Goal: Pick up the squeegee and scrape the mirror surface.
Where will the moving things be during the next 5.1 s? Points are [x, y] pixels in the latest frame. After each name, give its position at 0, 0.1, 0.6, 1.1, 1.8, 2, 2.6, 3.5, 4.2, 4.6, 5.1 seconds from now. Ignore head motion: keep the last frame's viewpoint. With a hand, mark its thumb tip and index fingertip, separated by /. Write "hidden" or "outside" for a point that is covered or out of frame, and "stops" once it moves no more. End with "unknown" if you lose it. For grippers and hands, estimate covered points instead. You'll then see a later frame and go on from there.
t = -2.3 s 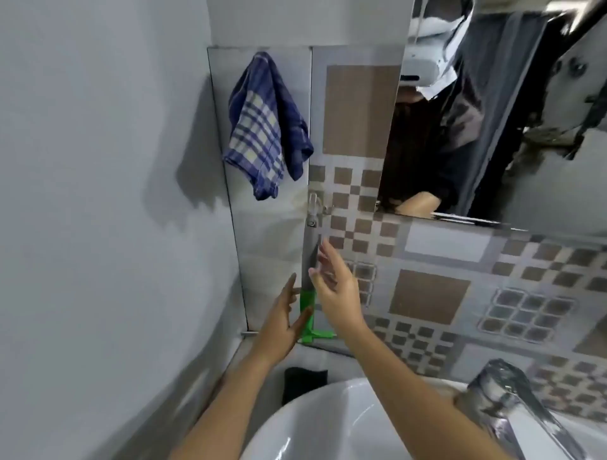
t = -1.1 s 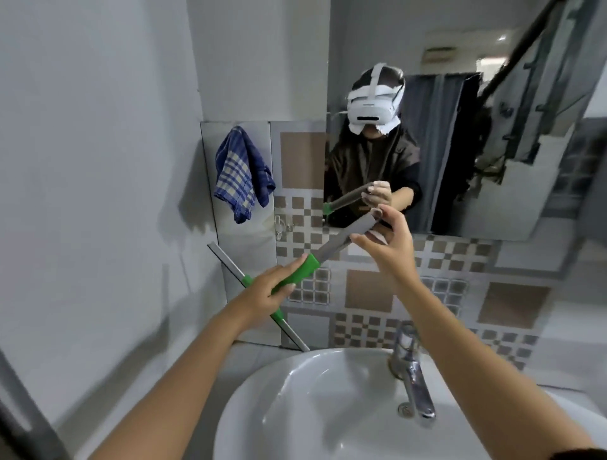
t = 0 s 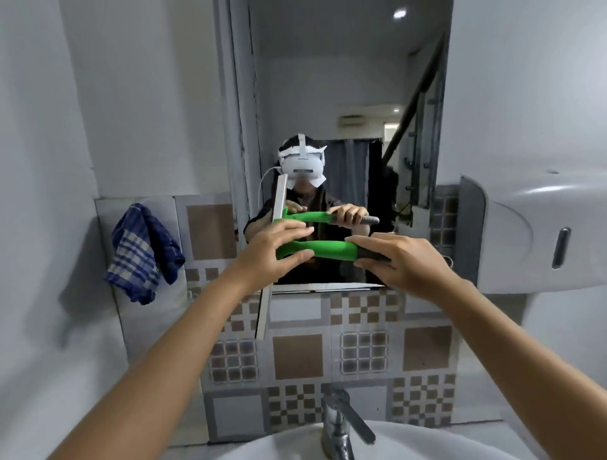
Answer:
green and grey squeegee: [322, 249] [319, 217] [281, 54] [267, 25] [305, 28] [321, 32] [375, 24] [369, 73] [304, 108] [287, 129] [308, 127]
left hand: [310, 249]/[313, 222] [300, 220]/[297, 185] [279, 196]/[245, 166] [279, 196]/[245, 165] [279, 194]/[245, 163] [280, 194]/[245, 167] [280, 192]/[239, 162] [278, 198]/[246, 167] [278, 210]/[250, 175] [279, 223]/[252, 187] [281, 232]/[250, 196]
right hand: [355, 260]/[346, 235] [358, 233]/[346, 206] [318, 62]/[303, 35] [297, 27]/outside [340, 33]/[325, 7] [355, 40]/[343, 12] [407, 39]/[400, 13] [363, 104]/[382, 83] [292, 141]/[317, 115] [293, 168]/[308, 136] [333, 154]/[332, 120]

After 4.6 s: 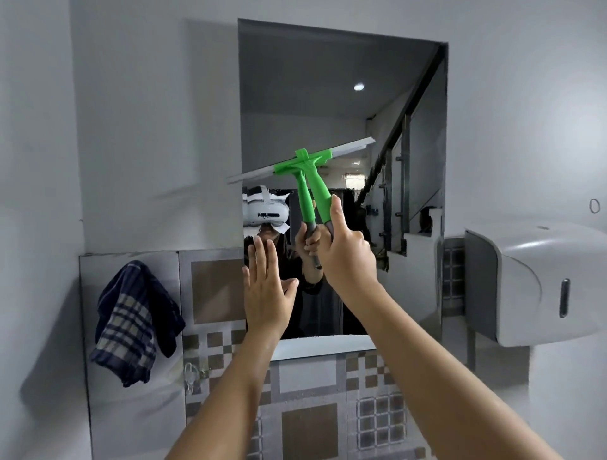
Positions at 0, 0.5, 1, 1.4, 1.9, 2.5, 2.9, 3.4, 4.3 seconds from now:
green and grey squeegee: [317, 186] [338, 185] [402, 199] [411, 211] [418, 232] [348, 268] [337, 259] [324, 257] [354, 258]
left hand: [295, 280]/[268, 242] [297, 290]/[267, 252] [297, 294]/[267, 253] [295, 293]/[264, 252] [295, 298]/[267, 251] [273, 310]/[244, 268] [294, 300]/[270, 257] [293, 317]/[266, 285] [299, 326]/[265, 298]
right hand: [323, 224]/[337, 193] [364, 212]/[361, 179] [432, 222]/[425, 190] [437, 242]/[434, 208] [431, 269]/[438, 238] [338, 298]/[355, 276] [325, 296]/[350, 268] [330, 301]/[344, 267] [390, 291]/[380, 263]

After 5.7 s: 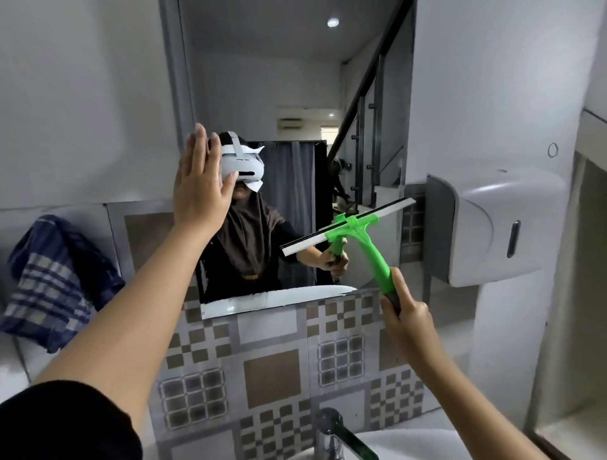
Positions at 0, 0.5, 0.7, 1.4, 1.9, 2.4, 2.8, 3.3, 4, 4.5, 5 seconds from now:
green and grey squeegee: [371, 251] [356, 265] [341, 273] [273, 301] [311, 291] [350, 297] [354, 305] [305, 325] [268, 370] [238, 344] [209, 378]
left hand: [232, 171]/[211, 133] [231, 180]/[214, 139] [229, 188]/[215, 148] [225, 198]/[215, 159] [228, 209]/[213, 167] [227, 209]/[214, 170] [226, 208]/[213, 170] [226, 216]/[215, 177] [226, 240]/[215, 204] [233, 274]/[229, 243] [191, 379]/[210, 336]
right hand: [382, 299]/[391, 264] [351, 304]/[355, 283] [328, 312]/[341, 290] [278, 346]/[300, 310] [342, 345]/[342, 299] [360, 338]/[373, 305] [351, 343]/[352, 322] [294, 369]/[310, 339] [269, 423]/[289, 381] [263, 387]/[273, 339] [258, 372]/[233, 335]

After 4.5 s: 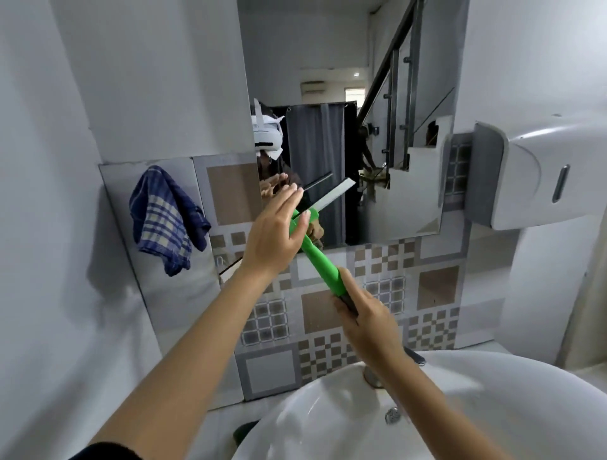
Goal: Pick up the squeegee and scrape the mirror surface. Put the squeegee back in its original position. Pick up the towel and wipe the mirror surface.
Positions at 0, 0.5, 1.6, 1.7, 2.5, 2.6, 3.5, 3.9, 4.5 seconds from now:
green and grey squeegee: [319, 261] [303, 276] [237, 312] [231, 328] [240, 372] [239, 373] [239, 356] stops
blue plaid towel: [167, 219] [167, 219] [167, 219] [167, 219] [167, 219] [167, 219] [167, 219] [172, 222] [186, 202]
left hand: [307, 210]/[300, 186] [284, 286]/[293, 258] [235, 335]/[226, 306] [240, 345]/[224, 316] [254, 383]/[231, 353] [254, 384]/[229, 355] [210, 339]/[202, 319] [154, 178]/[147, 157] [179, 177]/[157, 153]
right hand: [334, 300]/[341, 263] [333, 284]/[312, 256] [236, 287]/[262, 249] [225, 305]/[246, 262] [231, 353]/[241, 314] [231, 356]/[241, 316] [231, 322]/[230, 297] [190, 200]/[188, 184] [187, 127]/[170, 127]

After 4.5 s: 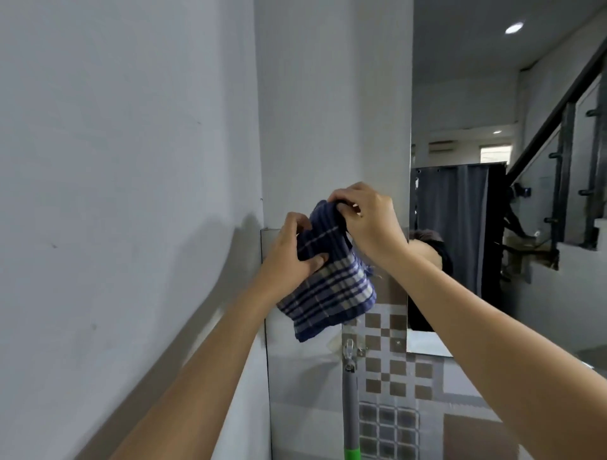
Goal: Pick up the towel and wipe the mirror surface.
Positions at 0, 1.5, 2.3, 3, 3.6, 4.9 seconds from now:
blue plaid towel: [327, 273] [392, 386] [556, 420] [580, 333] [550, 190] [514, 113]
left hand: [330, 251]/[314, 227] [388, 352]/[384, 284] [538, 381]/[522, 335] [551, 258]/[579, 232] [507, 132]/[515, 110] [508, 78]/[493, 30]
right hand: [345, 203]/[329, 202] [437, 379]/[432, 327] outside outside outside [528, 77]/[536, 42]

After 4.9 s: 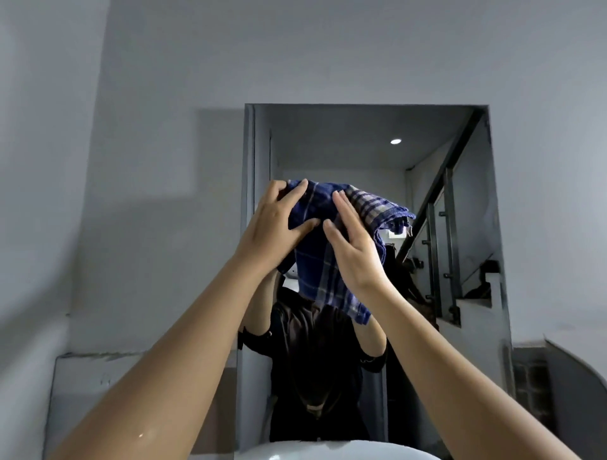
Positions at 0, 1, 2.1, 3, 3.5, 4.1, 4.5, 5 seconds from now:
blue plaid towel: [332, 242] [461, 147] [455, 218] [313, 309] [426, 354] [475, 404] [350, 439] outside
left hand: [317, 215]/[303, 174] [292, 247]/[265, 210] [293, 284]/[265, 251] [291, 201]/[275, 164] [304, 247]/[289, 205] [300, 267]/[284, 230] [298, 280]/[285, 237] [297, 292]/[282, 253]
right hand: [324, 221]/[333, 191] [417, 137]/[441, 106] [409, 215]/[428, 178] [263, 327]/[264, 284] [361, 335]/[390, 304] [416, 384]/[451, 353] [285, 425]/[314, 385] outside/[448, 432]

